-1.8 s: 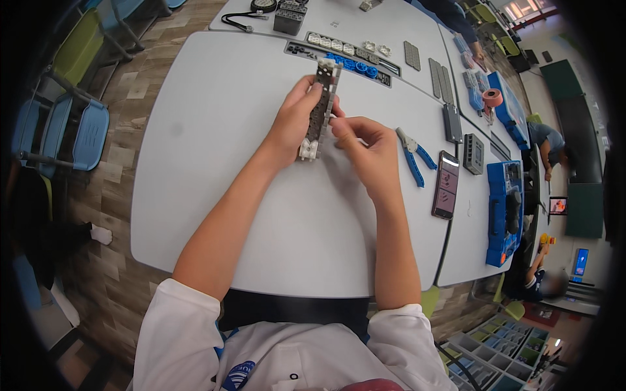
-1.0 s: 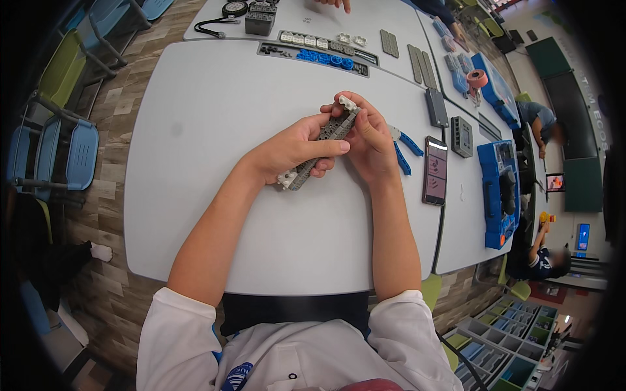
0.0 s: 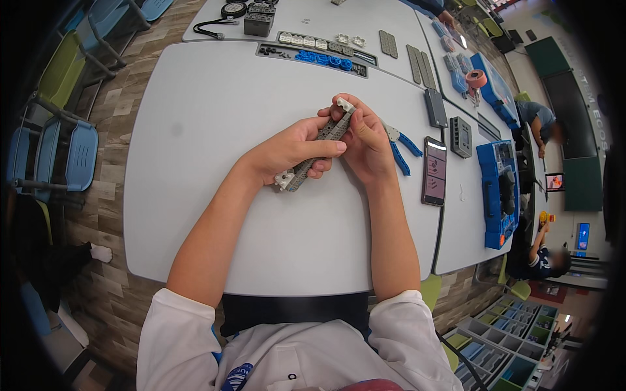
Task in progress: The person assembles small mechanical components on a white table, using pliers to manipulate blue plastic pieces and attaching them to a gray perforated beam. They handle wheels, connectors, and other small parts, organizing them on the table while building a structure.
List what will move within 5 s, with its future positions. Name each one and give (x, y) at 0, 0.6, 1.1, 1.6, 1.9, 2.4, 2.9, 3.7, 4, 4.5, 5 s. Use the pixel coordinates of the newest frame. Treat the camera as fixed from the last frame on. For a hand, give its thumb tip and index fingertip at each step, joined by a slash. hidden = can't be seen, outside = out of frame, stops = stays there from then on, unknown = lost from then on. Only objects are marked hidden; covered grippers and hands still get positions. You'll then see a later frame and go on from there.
gray perforated beam assembly with white connectors: (316, 146) (332, 128) (336, 96) stops
left hand: (347, 145)/(351, 125) (331, 121)/(345, 135) (299, 85)/(318, 86) (303, 88)/(319, 87) (304, 88)/(320, 88) (304, 88)/(320, 88) (301, 87)/(315, 89) (301, 87)/(314, 89) (301, 87)/(314, 88) (314, 101)/(319, 82) (315, 104)/(319, 82)
right hand: (357, 108)/(333, 98) (382, 100)/(360, 86) (388, 100)/(381, 78) unknown

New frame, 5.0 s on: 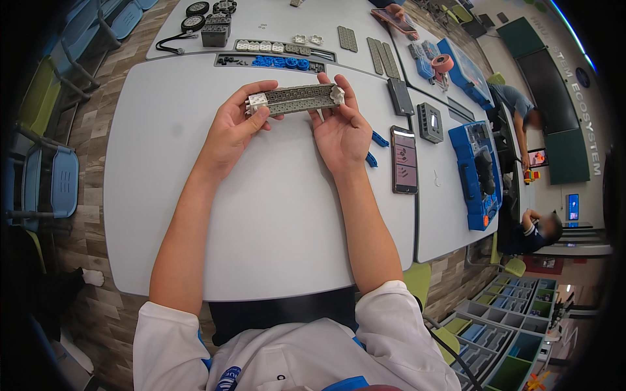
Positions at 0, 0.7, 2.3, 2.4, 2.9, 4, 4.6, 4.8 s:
gray perforated beam assembly with white connectors: (295, 99) (295, 99) (190, 115) (189, 114) (192, 107) (215, 104) stops
dark gray motor block: (214, 36) (214, 36) (214, 36) (215, 37) (225, 37) (219, 129) stops
left hand: (271, 107)/(276, 85) (272, 107)/(276, 86) (152, 91)/(183, 77) (148, 93)/(180, 75) (146, 90)/(183, 66) (179, 68)/(216, 55) stops
right hand: (342, 105)/(339, 74) (342, 105)/(338, 75) (239, 46)/(246, 27) (218, 43)/(227, 24) (234, 40)/(249, 27) (234, 130)/(237, 113) stops

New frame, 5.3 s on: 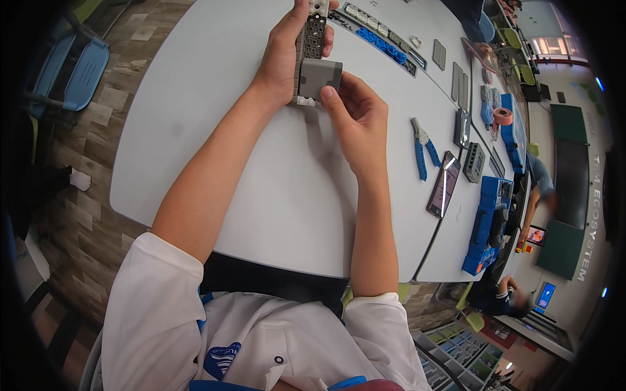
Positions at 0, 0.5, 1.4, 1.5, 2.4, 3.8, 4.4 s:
gray perforated beam assembly with white connectors: (311, 49) (308, 49) (303, 49) (301, 49) stops
dark gray motor block: (320, 79) (375, 67) (447, 86) (447, 86) (448, 87) (453, 88) (453, 88)
left hand: outside/(334, 8) outside/(329, 4) outside/(324, 11) stops
right hand: (325, 87)/(327, 73) (381, 80)/(387, 68) (442, 86)/(453, 89) (442, 86)/(453, 90) (437, 88)/(452, 91) (450, 80)/(469, 88) (378, 342)/(380, 337)

